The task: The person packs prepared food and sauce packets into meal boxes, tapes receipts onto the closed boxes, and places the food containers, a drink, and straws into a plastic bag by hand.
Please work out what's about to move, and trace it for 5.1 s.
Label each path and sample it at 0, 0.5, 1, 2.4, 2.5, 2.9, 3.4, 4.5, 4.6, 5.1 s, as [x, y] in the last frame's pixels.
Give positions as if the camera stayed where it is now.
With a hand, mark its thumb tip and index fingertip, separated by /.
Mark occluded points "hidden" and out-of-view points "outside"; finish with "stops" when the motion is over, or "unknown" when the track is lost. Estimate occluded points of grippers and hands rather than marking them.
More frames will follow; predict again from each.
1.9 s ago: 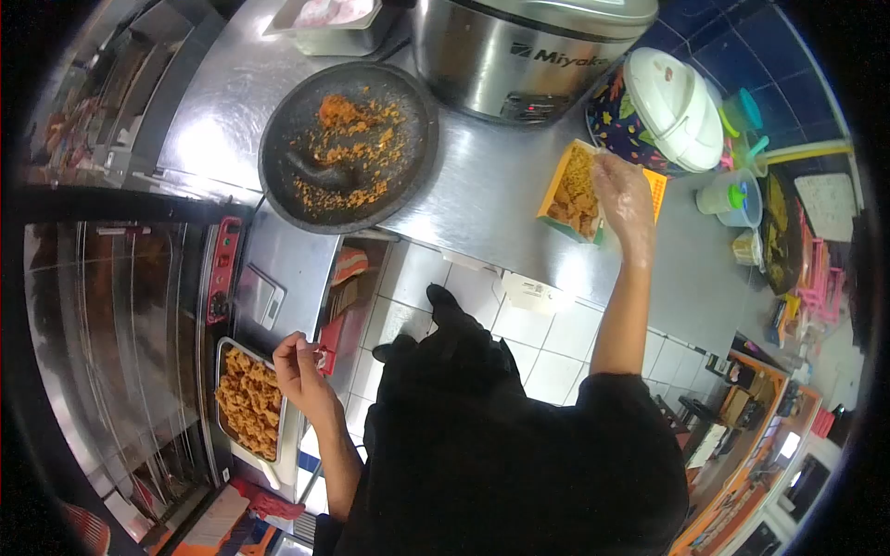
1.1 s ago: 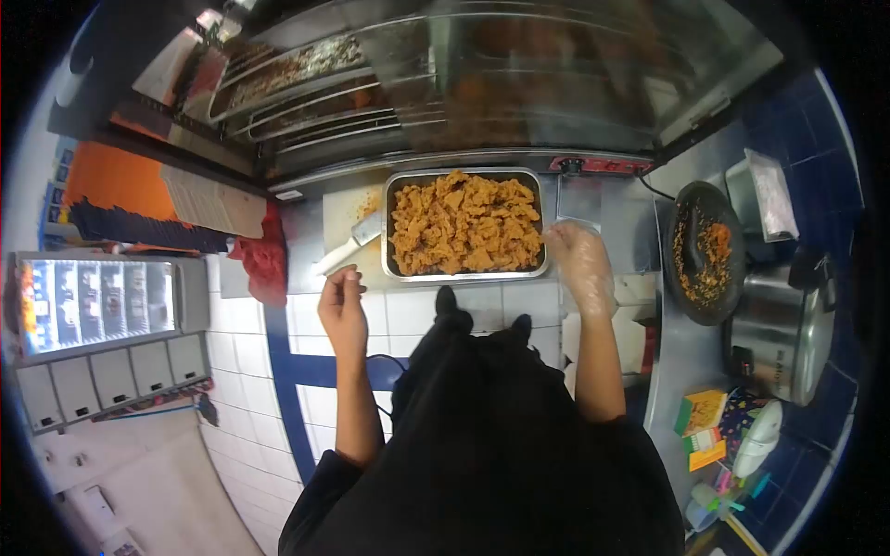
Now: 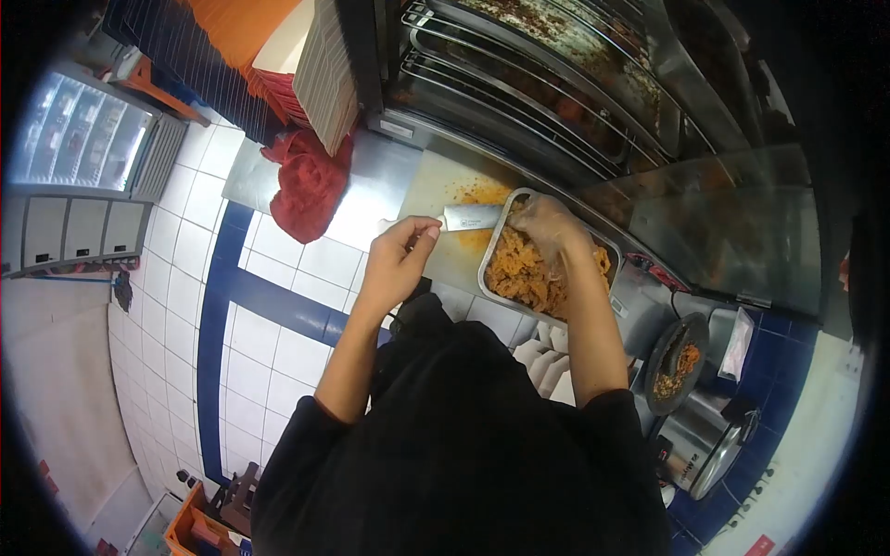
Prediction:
metal tray of fried chicken: [545, 264] [545, 264] [545, 264] [545, 264] [545, 264] [545, 264] [551, 265] [404, 277] [400, 278] [466, 287]
small fried chicken piece: [521, 215] [550, 230] [586, 256] [642, 486] [642, 490] hidden hidden hidden hidden hidden
left hand: [434, 231]/[437, 227] [455, 233]/[457, 231] [494, 253]/[494, 248] [640, 432]/[635, 425] [639, 424]/[636, 416] [620, 370]/[612, 368] [503, 220]/[495, 224] [308, 384]/[292, 368] [310, 386]/[290, 362] [353, 343]/[360, 351]
right hand: [515, 227]/[518, 217] [558, 222]/[553, 221] [574, 250]/[567, 240] [640, 484]/[637, 482] [650, 461]/[647, 456] [643, 428]/[625, 389] [601, 350]/[595, 345] [674, 247]/[603, 200] [641, 273]/[640, 213] [406, 328]/[392, 319]

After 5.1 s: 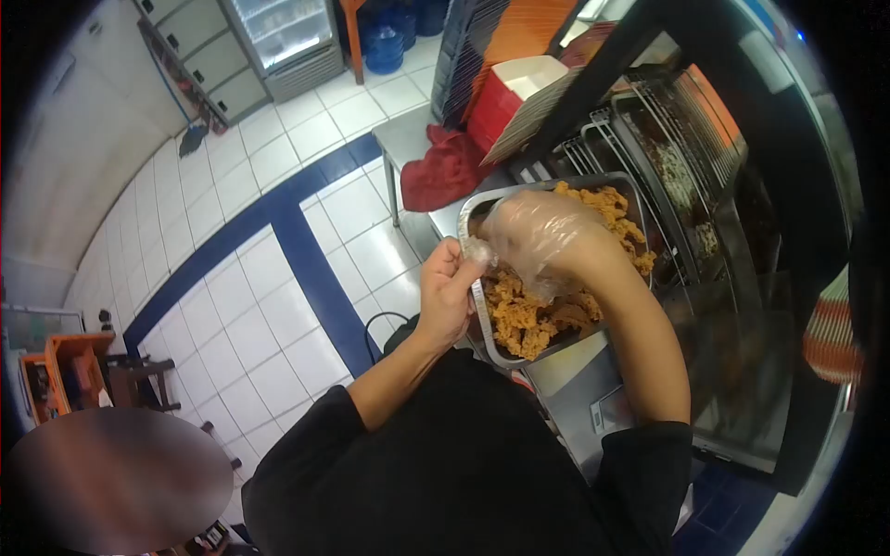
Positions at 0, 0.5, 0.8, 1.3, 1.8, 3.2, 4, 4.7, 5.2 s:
metal tray of fried chicken: [556, 275] [535, 255] [543, 244] [635, 153] [687, 127] hidden hidden hidden hidden
long fried chicken piece: hidden [524, 225] [637, 315] [677, 547] hidden hidden hidden hidden hidden
white-handled knife: [531, 278] [531, 278] [531, 278] [531, 278] [531, 278] [556, 279] [539, 294] stops
left hand: [479, 248]/[473, 260] [458, 236]/[449, 252] [461, 219]/[462, 215] [558, 136]/[577, 121] [670, 90]/[665, 102] [518, 278]/[528, 262] [569, 294]/[576, 277] [584, 342]/[587, 327] [544, 309]/[542, 293]
right hand: [526, 258]/[516, 250] [553, 228]/[540, 210] [652, 324]/[644, 292] [703, 497]/[690, 483] [628, 450]/[611, 433] [606, 379]/[591, 353] [603, 455]/[601, 454] [618, 446]/[617, 452] [589, 403]/[624, 410]

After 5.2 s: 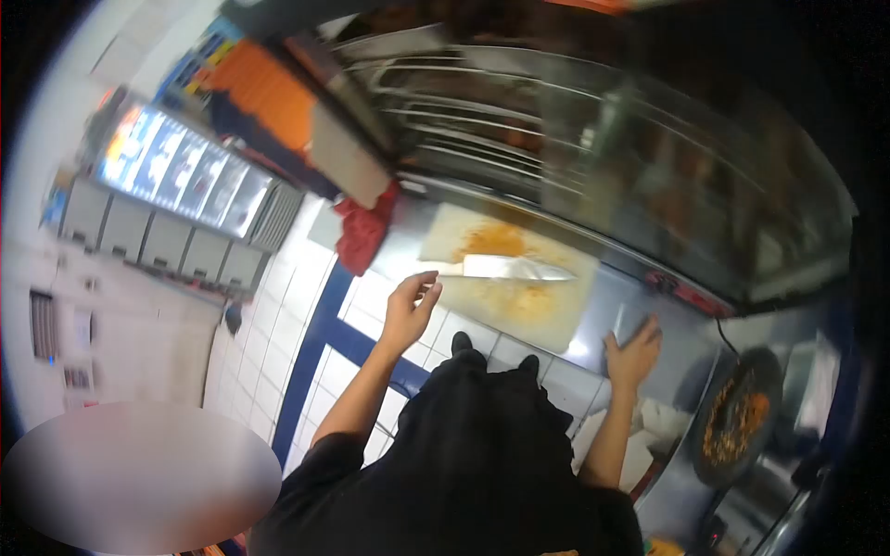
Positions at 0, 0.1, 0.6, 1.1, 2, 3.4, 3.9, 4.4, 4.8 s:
red cloth: [363, 228] [363, 228] [402, 232] [362, 231] [302, 245] [342, 257] [342, 257] [342, 257] hidden
white printed order receipt: outside outside outside outside outside [338, 88] [469, 498] outside outside
left hand: [438, 287]/[435, 274] [401, 271]/[399, 263] [407, 245]/[402, 229] [343, 241]/[345, 231] [266, 222]/[289, 225] [314, 105]/[310, 69] [466, 495]/[484, 496] outside outside/[641, 553]
right hand: [612, 335]/[659, 316] [609, 340]/[653, 325] [253, 399]/[227, 358] [181, 361]/[172, 322] [437, 227]/[445, 213] [382, 254]/[415, 230] outside/[572, 551] outside/[648, 543] outside

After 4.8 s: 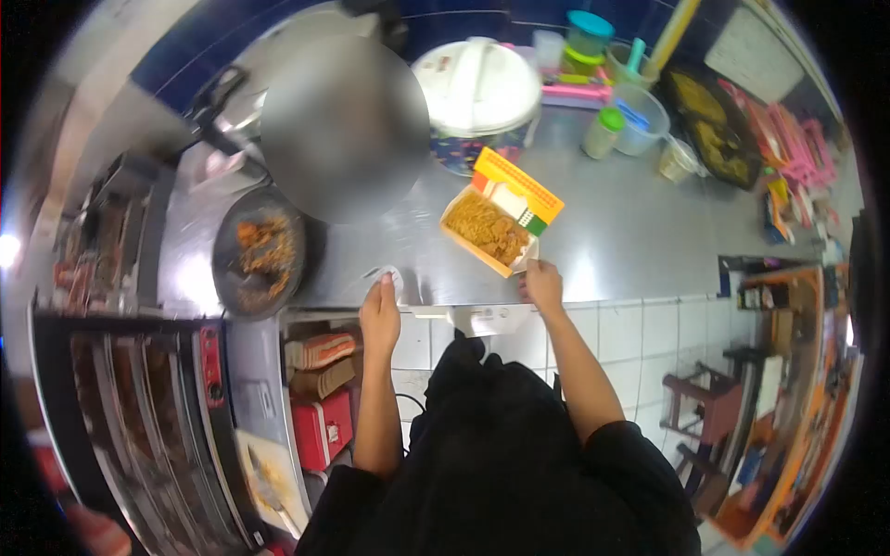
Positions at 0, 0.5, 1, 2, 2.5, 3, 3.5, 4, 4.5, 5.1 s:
yellow printed meal box: [494, 224] [652, 255] [686, 224] stops
white printed order receipt: [389, 281] [660, 234] [784, 267] [805, 199] [794, 181] [808, 182] [820, 195] [824, 225] [830, 234] [817, 247]
orange sauce packet: hidden hidden hidden hidden hidden hidden [824, 187] [823, 222] [818, 229] [804, 234]
left hand: [385, 281]/[392, 281] [645, 184]/[672, 220] [811, 245]/[796, 262] [807, 183]/[805, 199] [811, 172]/[805, 175] [824, 173]/[815, 167] [825, 179]/[824, 187] [826, 213]/[820, 209] [829, 220]/[826, 222] [813, 229]/[812, 232]
right hand: [524, 264]/[522, 279] [688, 261]/[683, 263] [734, 308]/[730, 305] [755, 339]/[750, 348] [834, 230]/[833, 232] [818, 170]/[818, 166] [830, 186]/[829, 187] [831, 214]/[831, 216] [827, 217]/[826, 218] [816, 217]/[813, 221]

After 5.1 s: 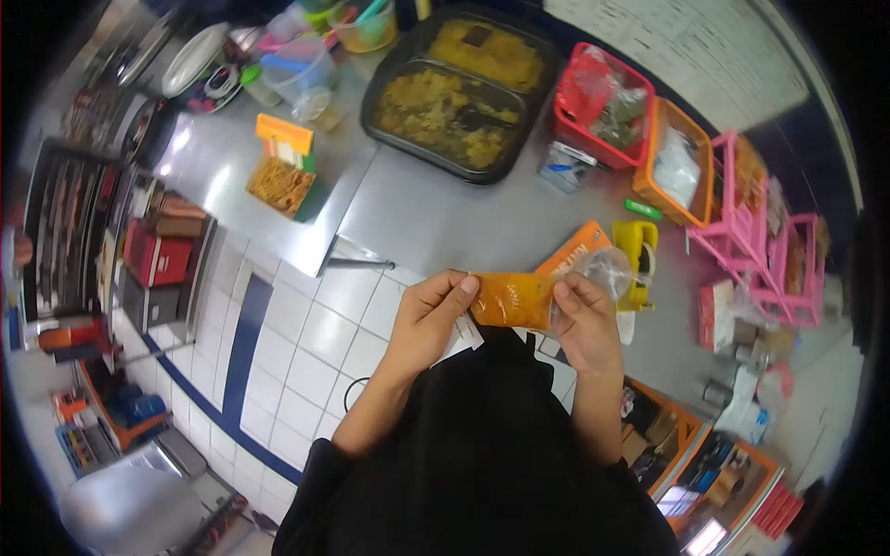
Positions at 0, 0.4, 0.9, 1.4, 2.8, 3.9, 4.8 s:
yellow printed meal box: [282, 177] [282, 177] [282, 177] [282, 177] [282, 177] [305, 193] [315, 205]
white printed order receipt: [463, 334] [370, 317] [227, 264] [207, 212] [499, 238] [497, 247] [497, 247]
orange sauce packet: [513, 300] [426, 492] [260, 203] [271, 196] [289, 190] hidden hidden
left hand: [469, 281]/[483, 293] [345, 264]/[372, 271] [213, 229]/[216, 225] [189, 201]/[195, 190] [487, 245]/[496, 234] [283, 174]/[280, 165] [265, 210]/[279, 194]
right hand: [567, 284]/[550, 286] [449, 382]/[338, 389] [236, 174]/[239, 183] [252, 177]/[264, 172] [538, 212]/[542, 215] [317, 168]/[361, 149] [368, 237]/[347, 209]

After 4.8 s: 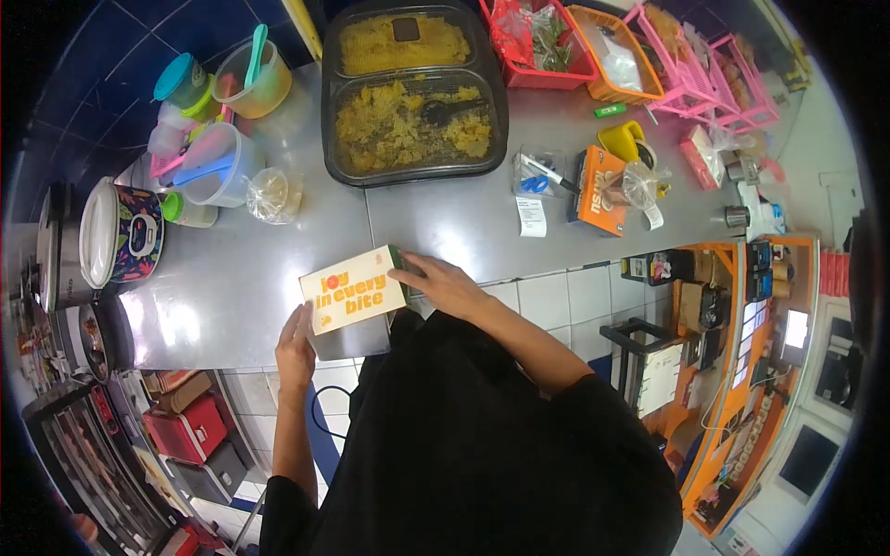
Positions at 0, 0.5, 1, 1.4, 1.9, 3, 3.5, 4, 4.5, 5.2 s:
yellow printed meal box: [353, 289] [365, 282] [566, 317] [681, 324] [702, 295] [508, 268] [434, 243] stops
white printed order receipt: [531, 215] [531, 215] [531, 215] [531, 215] [531, 215] [531, 215] [530, 213] [667, 282] [701, 282] [679, 243]
left hand: [301, 329]/[304, 304] [330, 298]/[316, 284] [536, 308]/[535, 291] [674, 186]/[658, 184] [659, 206]/[655, 209] [475, 306]/[463, 267] [423, 227]/[387, 205] [690, 255]/[685, 259] [670, 178]/[664, 178] [679, 264]/[660, 238]
right hand: [428, 283]/[394, 271] [402, 287]/[433, 262] [584, 333]/[588, 321] [699, 341]/[693, 335] [722, 311]/[711, 302] [551, 289]/[536, 269] [532, 215]/[551, 205] [656, 291]/[651, 273] [707, 284]/[703, 271] [689, 264]/[680, 225]

